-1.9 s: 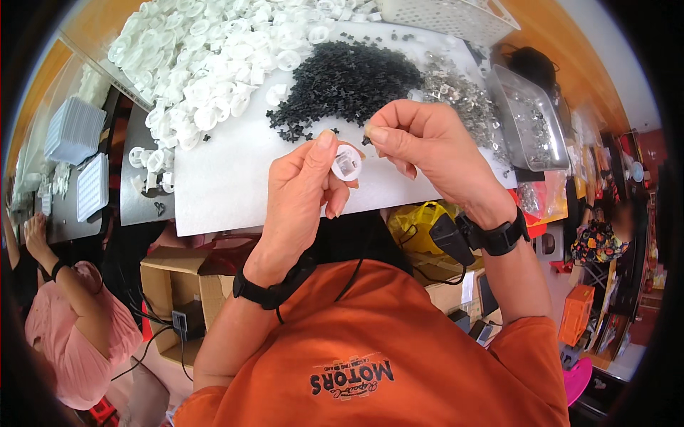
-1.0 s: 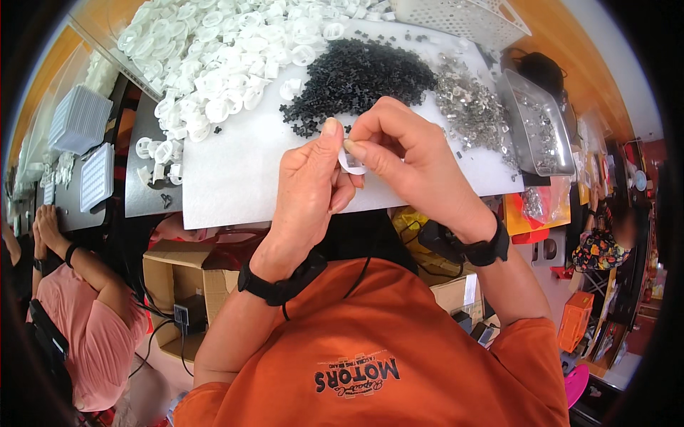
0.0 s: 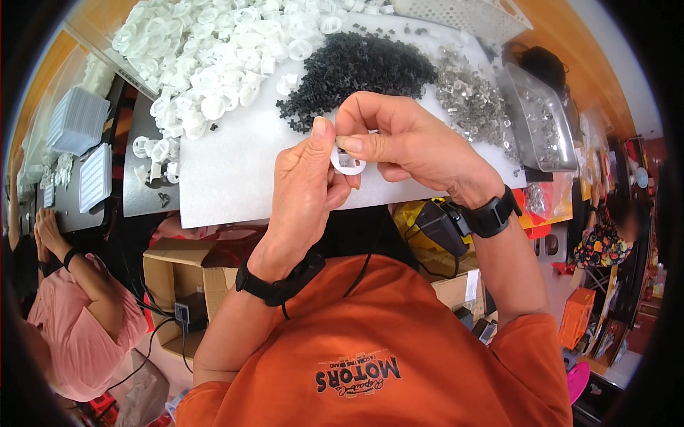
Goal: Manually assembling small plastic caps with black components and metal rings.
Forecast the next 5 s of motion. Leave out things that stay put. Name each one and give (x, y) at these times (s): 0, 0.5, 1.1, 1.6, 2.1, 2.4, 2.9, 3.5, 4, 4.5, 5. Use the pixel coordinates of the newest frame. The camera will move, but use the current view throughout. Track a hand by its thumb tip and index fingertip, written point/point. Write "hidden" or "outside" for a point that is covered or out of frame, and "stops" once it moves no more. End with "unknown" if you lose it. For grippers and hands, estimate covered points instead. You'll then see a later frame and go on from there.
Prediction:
white round plastic cap: (347, 159) (363, 169) (371, 155) (370, 154) (370, 154) (369, 154) (369, 157) (371, 157) stops
small black plastic piece: (342, 149) (354, 151) (366, 152) (366, 151) (367, 150) (365, 151) (366, 152) (367, 153) stops
left hand: (316, 117)/(358, 158) (337, 132)/(369, 155) (357, 155)/(379, 142) (358, 158)/(379, 142) (361, 154)/(381, 143) (360, 156)/(380, 144) (365, 154)/(380, 143) (363, 159)/(380, 144) (366, 156)/(377, 143) (360, 159)/(374, 143) (366, 160)/(378, 144)
right hand: (345, 142)/(347, 144) (363, 147)/(358, 134) (381, 154)/(391, 169) (380, 154)/(392, 170) (379, 157)/(390, 170) (379, 158)/(388, 170) (379, 159)/(388, 173) (379, 161)/(387, 171) (381, 163)/(387, 173) stops

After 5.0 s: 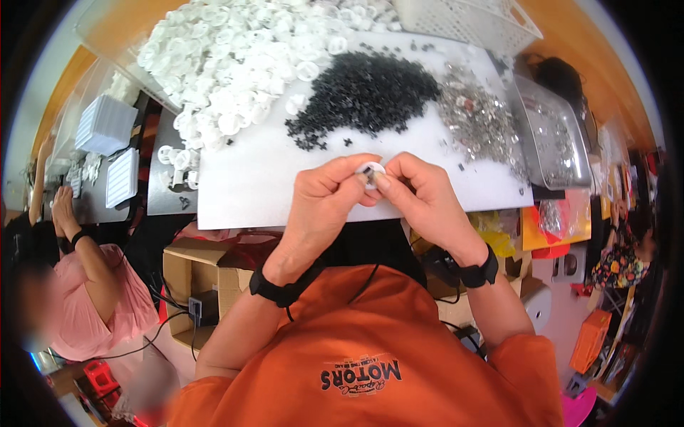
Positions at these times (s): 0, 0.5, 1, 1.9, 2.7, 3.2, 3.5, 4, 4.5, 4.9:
white round plastic cap: (371, 175) (372, 173) (366, 180) (353, 158) (354, 165) (364, 162) (370, 174) hidden hidden hidden
small black plastic piece: (368, 171) hidden hidden hidden hidden (360, 158) hidden hidden hidden hidden
white round plastic cap: (307, 72) (307, 72) (307, 72) (307, 72) (307, 72) (307, 72) (307, 72) (307, 72) (318, 73) (329, 76)
left hand: (363, 174)/(376, 159) (363, 171)/(374, 162) (357, 176)/(369, 164) (343, 157)/(362, 147) (346, 165)/(364, 159) (352, 157)/(371, 147) (364, 174)/(374, 158) (366, 177)/(377, 163) (377, 176)/(393, 165) (360, 165)/(379, 153)
right hand: (379, 179)/(386, 187) (377, 176)/(384, 186) (374, 183)/(381, 189) (361, 159)/(367, 157) (363, 163)/(368, 163) (374, 157)/(388, 165) (376, 174)/(386, 182) outside (328, 63)/(335, 57) (338, 67)/(359, 69)

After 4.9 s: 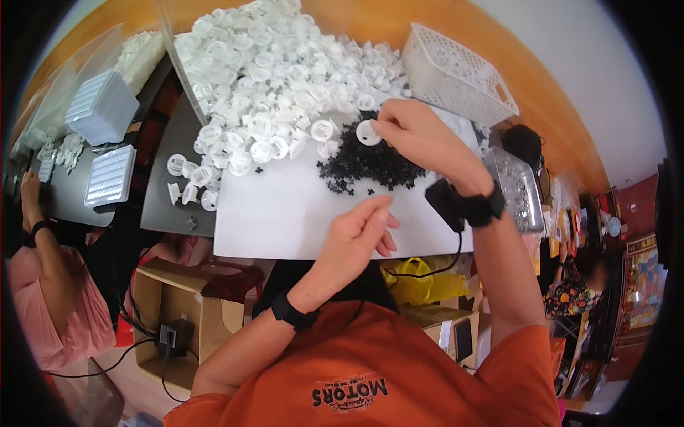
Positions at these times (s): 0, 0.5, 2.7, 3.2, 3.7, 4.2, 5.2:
white round plastic cap: (369, 132) (403, 204) (394, 218) stops
small silver metal clip: hidden hidden (426, 198) (423, 218) (425, 217) (394, 222) (386, 217)
left hand: (386, 214)/(395, 205) (385, 209)/(394, 195) (388, 215)/(394, 206) (383, 207)/(394, 202) (373, 201)/(387, 201) (378, 205)/(388, 203) (381, 203)/(394, 207)
right hand: (378, 127)/(390, 131) (410, 204)/(412, 218) (443, 204)/(437, 201) (434, 214)/(436, 215) (434, 214)/(435, 214) (405, 225)/(406, 229) (398, 242)/(397, 226)

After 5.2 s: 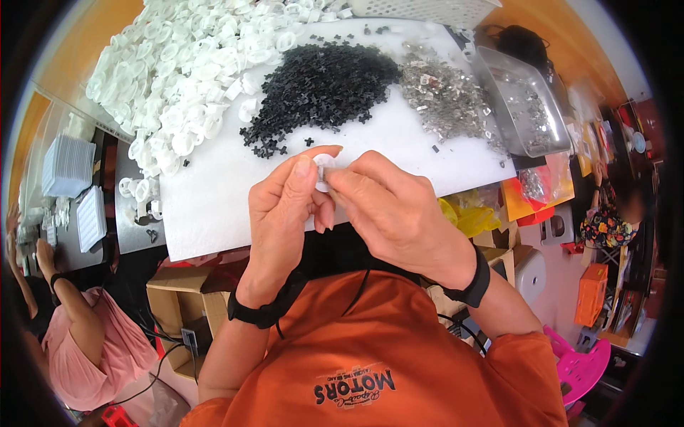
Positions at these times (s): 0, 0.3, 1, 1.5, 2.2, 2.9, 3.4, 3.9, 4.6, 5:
white round plastic cap: (324, 172) (326, 174) (324, 173) (329, 170) (336, 198) (307, 182) (301, 171) (309, 167) stops
small silver metal clip: (323, 173) (324, 175) hidden hidden hidden (305, 183) (301, 172) (310, 170) stops
small black plastic piece: (309, 141) (309, 141) (309, 141) (309, 141) (309, 141) hidden hidden (302, 154) (297, 161) (298, 164)
left hand: (306, 158)/(339, 155) (304, 159)/(337, 155) (311, 169)/(332, 153) (320, 174)/(338, 158) (323, 188)/(347, 183) (274, 168)/(313, 163) (265, 159)/(312, 153) (269, 151)/(314, 162) (277, 141)/(314, 176) (278, 141)/(314, 176)
right hand: (350, 202)/(339, 181) (349, 197)/(341, 181) (335, 185)/(339, 189) (335, 188)/(337, 192) (342, 139)/(330, 134) (318, 159)/(322, 148) (324, 144)/(329, 139) (311, 142)/(316, 151) (310, 153)/(320, 157) (312, 157)/(318, 159)

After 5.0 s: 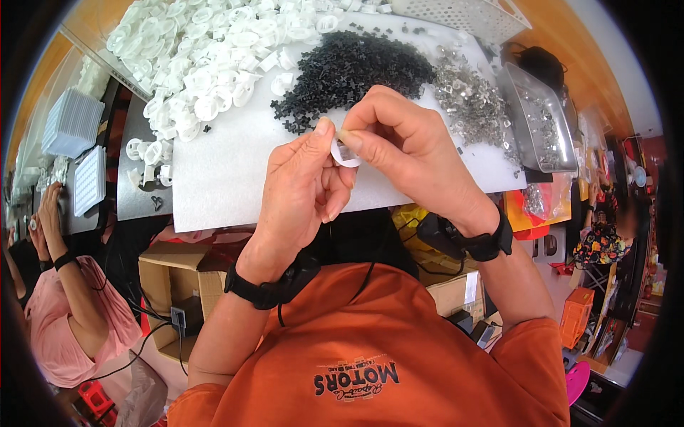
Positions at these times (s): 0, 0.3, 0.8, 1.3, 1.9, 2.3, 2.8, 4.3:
white round plastic cap: (345, 151) (348, 154) (355, 167) (367, 162) (367, 164) (367, 166) (372, 165) (366, 168)
small silver metal clip: (346, 154) (348, 157) (354, 169) (369, 166) (369, 166) (369, 169) hidden hidden
small black plastic piece: (341, 142) (347, 145) (356, 151) (365, 157) (366, 158) (367, 160) hidden hidden
left hand: (318, 118)/(349, 158) (320, 119)/(349, 162) (329, 131)/(358, 165) (355, 156)/(377, 153) (353, 166)/(377, 153) (354, 166)/(378, 153) (370, 156)/(380, 153) (364, 159)/(378, 157)
right hand: (353, 139)/(359, 141) (349, 144)/(354, 146) (353, 155)/(358, 150) (380, 153)/(389, 173) (380, 157)/(394, 172) (381, 160)/(392, 173) (383, 160)/(391, 174) (379, 165)/(393, 176)

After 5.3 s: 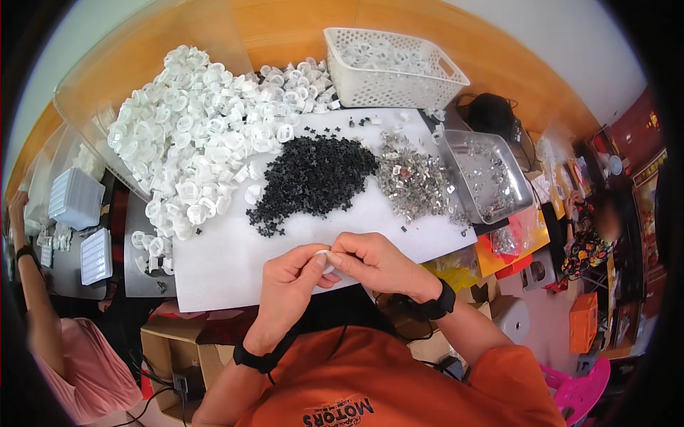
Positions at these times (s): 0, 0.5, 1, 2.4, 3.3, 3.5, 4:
white round plastic cap: (324, 260) (375, 82) hidden hidden hidden hidden hidden
small silver metal clip: hidden hidden hidden hidden hidden (396, 208) (355, 229)
left hand: (322, 257)/(334, 250) (331, 259)/(332, 237) (341, 261)/(346, 248) (290, 234)/(321, 229) (304, 245)/(321, 231) (300, 238)/(322, 231) (298, 238)/(327, 242)
right hand: (333, 259)/(343, 265) (384, 81)/(394, 97) (266, 155)/(278, 149) (328, 242)/(332, 258) (405, 210)/(410, 210) (405, 205)/(410, 205) (361, 231)/(367, 233)

